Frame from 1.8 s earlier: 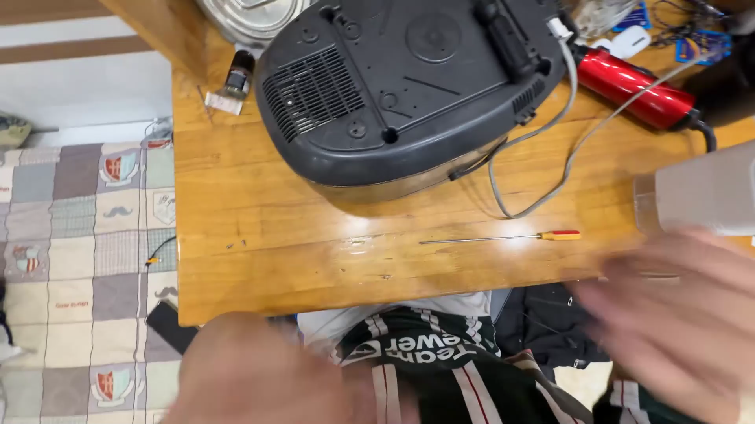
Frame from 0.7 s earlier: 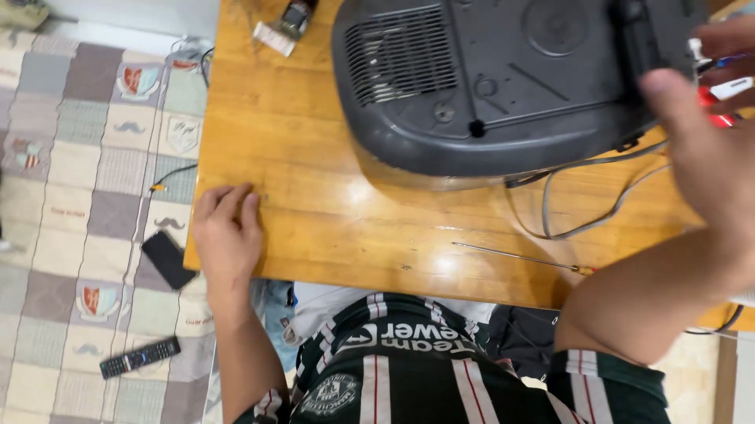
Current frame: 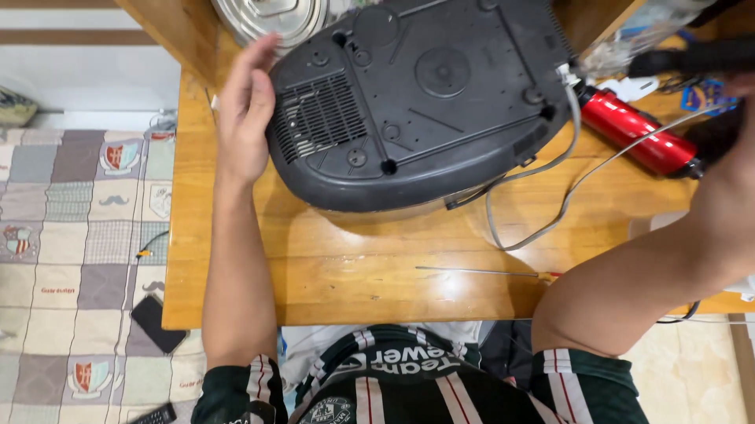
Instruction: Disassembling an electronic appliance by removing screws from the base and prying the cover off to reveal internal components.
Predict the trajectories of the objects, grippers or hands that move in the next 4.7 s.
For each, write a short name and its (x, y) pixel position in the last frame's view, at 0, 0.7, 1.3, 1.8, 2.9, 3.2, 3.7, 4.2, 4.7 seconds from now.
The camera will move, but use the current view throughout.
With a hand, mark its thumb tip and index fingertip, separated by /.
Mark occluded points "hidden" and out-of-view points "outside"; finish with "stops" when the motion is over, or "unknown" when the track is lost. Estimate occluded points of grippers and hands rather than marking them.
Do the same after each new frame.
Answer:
dark grey rice cooker: (419, 100) (422, 139) (424, 127) (420, 121) stops
black-handled screwdriver: (535, 105) (570, 191) (479, 136) (435, 153) (445, 154) (434, 159) (422, 153) (428, 159) (432, 166)
left hand: (266, 79)/(273, 41) (385, 216)/(348, 130) (456, 261)/(461, 163) (411, 252)/(423, 184) (410, 251)/(426, 189) (411, 249)/(426, 182) (407, 253)/(419, 188) (412, 255)/(421, 185) (413, 249)/(418, 185)

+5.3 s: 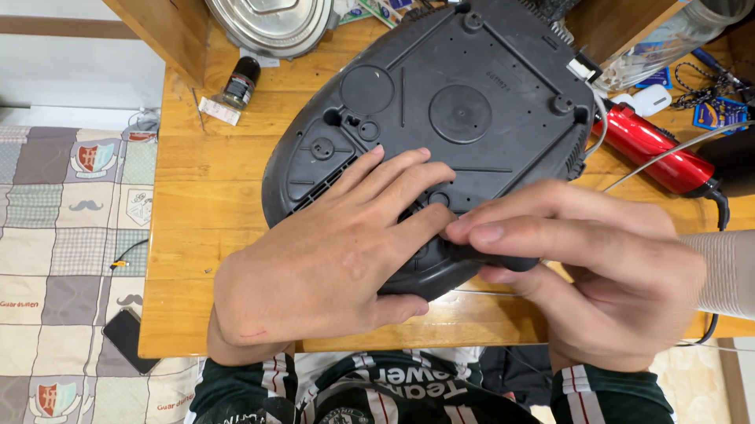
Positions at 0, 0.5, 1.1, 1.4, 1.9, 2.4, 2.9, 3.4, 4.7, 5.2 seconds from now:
dark grey rice cooker: (431, 148) (429, 149) (432, 149) (432, 149) (433, 148) (430, 147) (428, 150) (430, 150) (422, 149) (407, 142)
black-handled screwdriver: (490, 253) (487, 242) (485, 246) (480, 241) (485, 235) (483, 241) (474, 240) (485, 236) (744, 102) (731, 93)
left hand: (422, 302)/(435, 234) (422, 306)/(447, 219) (423, 304)/(437, 236) (424, 305)/(438, 232) (425, 306)/(441, 229) (423, 304)/(458, 205) (424, 306)/(441, 229) (425, 309)/(441, 228) (470, 312)/(443, 232) (398, 270)/(400, 219)
right hand: (480, 271)/(483, 238) (486, 255)/(481, 215) (464, 281)/(487, 226) (477, 288)/(484, 233) (479, 269)/(482, 238) (495, 249)/(474, 222) (490, 275)/(484, 246) (462, 268)/(491, 234) outside/(753, 103) outside

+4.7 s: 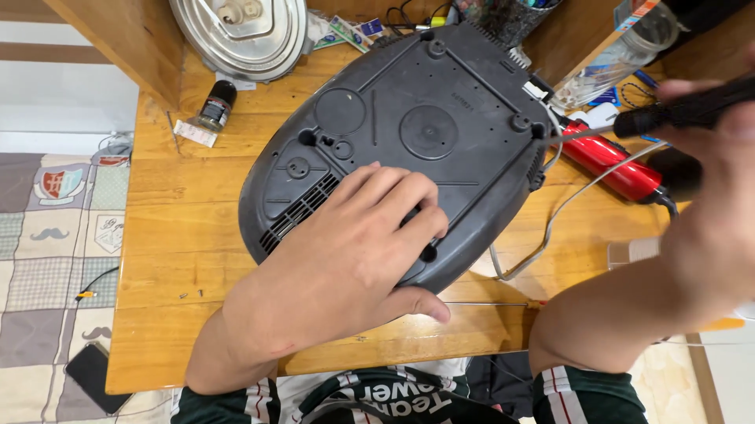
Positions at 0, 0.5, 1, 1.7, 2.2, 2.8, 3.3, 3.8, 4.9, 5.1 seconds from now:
dark grey rice cooker: (398, 163) (383, 156) stops
black-handled screwdriver: (672, 113) (658, 106) (574, 142) (574, 149) (577, 146) (580, 147) (572, 153) (578, 151) (581, 148) (583, 147)
left hand: (451, 316)/(420, 239) (380, 279)/(379, 229) (441, 275)/(455, 222) (463, 255)/(460, 214) stops
right hand: (717, 137)/(680, 114) (693, 98)/(738, 43) (561, 144)/(604, 105) (552, 154)/(594, 125) (552, 149)/(591, 124) (554, 150)/(599, 121) (552, 162)/(581, 116) (568, 142)/(610, 117) (580, 138)/(623, 113) (580, 137)/(622, 114)

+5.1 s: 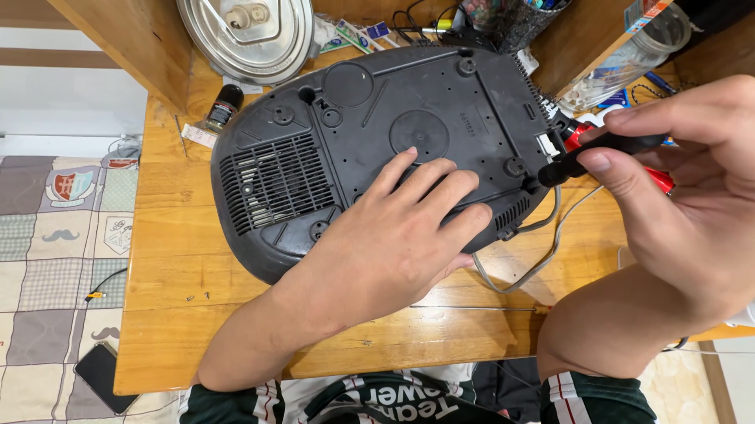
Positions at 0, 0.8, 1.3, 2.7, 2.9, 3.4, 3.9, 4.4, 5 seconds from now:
right hand: (589, 143)/(633, 120) (586, 147)/(629, 123) (588, 149)/(628, 124) (595, 150)/(599, 107) (559, 147)/(598, 112) (548, 158)/(589, 112) (560, 148)/(594, 102) (573, 149)/(599, 105) (574, 163)/(611, 103)

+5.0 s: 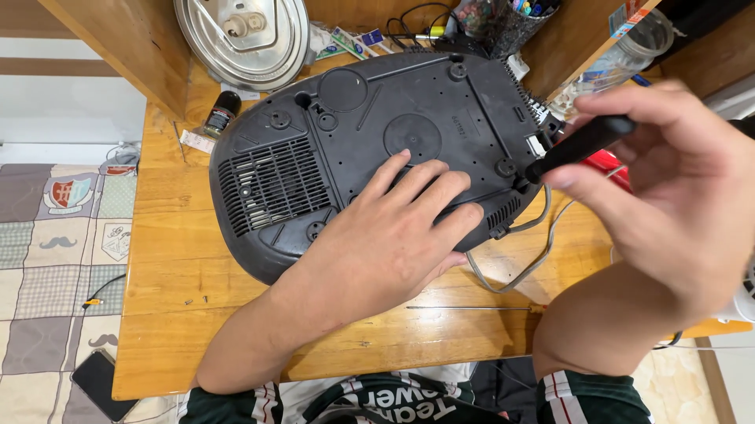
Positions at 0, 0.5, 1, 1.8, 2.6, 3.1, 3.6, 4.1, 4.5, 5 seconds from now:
black-handled screwdriver: (576, 146) (577, 147) (580, 134) (584, 148) (574, 143) (570, 135) (571, 133) (569, 137) (592, 137) (673, 23)
thin screwdriver with red and yellow handle: (490, 309) (511, 308) (523, 307) (493, 307) (457, 308) (449, 308) stops
left hand: (459, 258)/(458, 222) (502, 291)/(496, 296) (478, 288)/(482, 295) (448, 304)/(453, 311) (434, 315)/(445, 309) (439, 204)/(403, 183) (426, 197)/(408, 153) stops
right hand: (557, 165)/(590, 108) (540, 158)/(579, 102) (563, 127)/(592, 81) (561, 146)/(588, 107) (553, 143)/(588, 93) (579, 134)/(587, 84) (573, 136)/(585, 79) (540, 142)/(574, 87) (610, 144)/(631, 80) outside

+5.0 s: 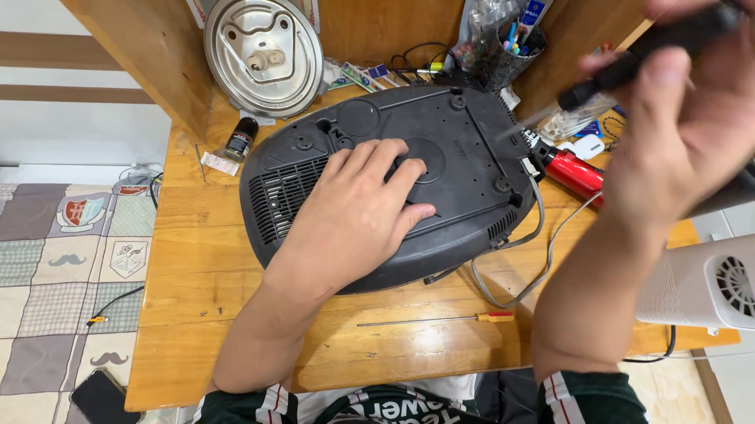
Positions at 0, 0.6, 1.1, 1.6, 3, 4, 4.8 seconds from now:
black-handled screwdriver: (625, 67) (475, 37) stops
right hand: (675, 51)/(702, 12) (482, 12)/outside (457, 52)/(474, 5) (462, 50)/(481, 4) (468, 44)/(483, 4) (464, 47)/(482, 3) (453, 47)/(476, 6)

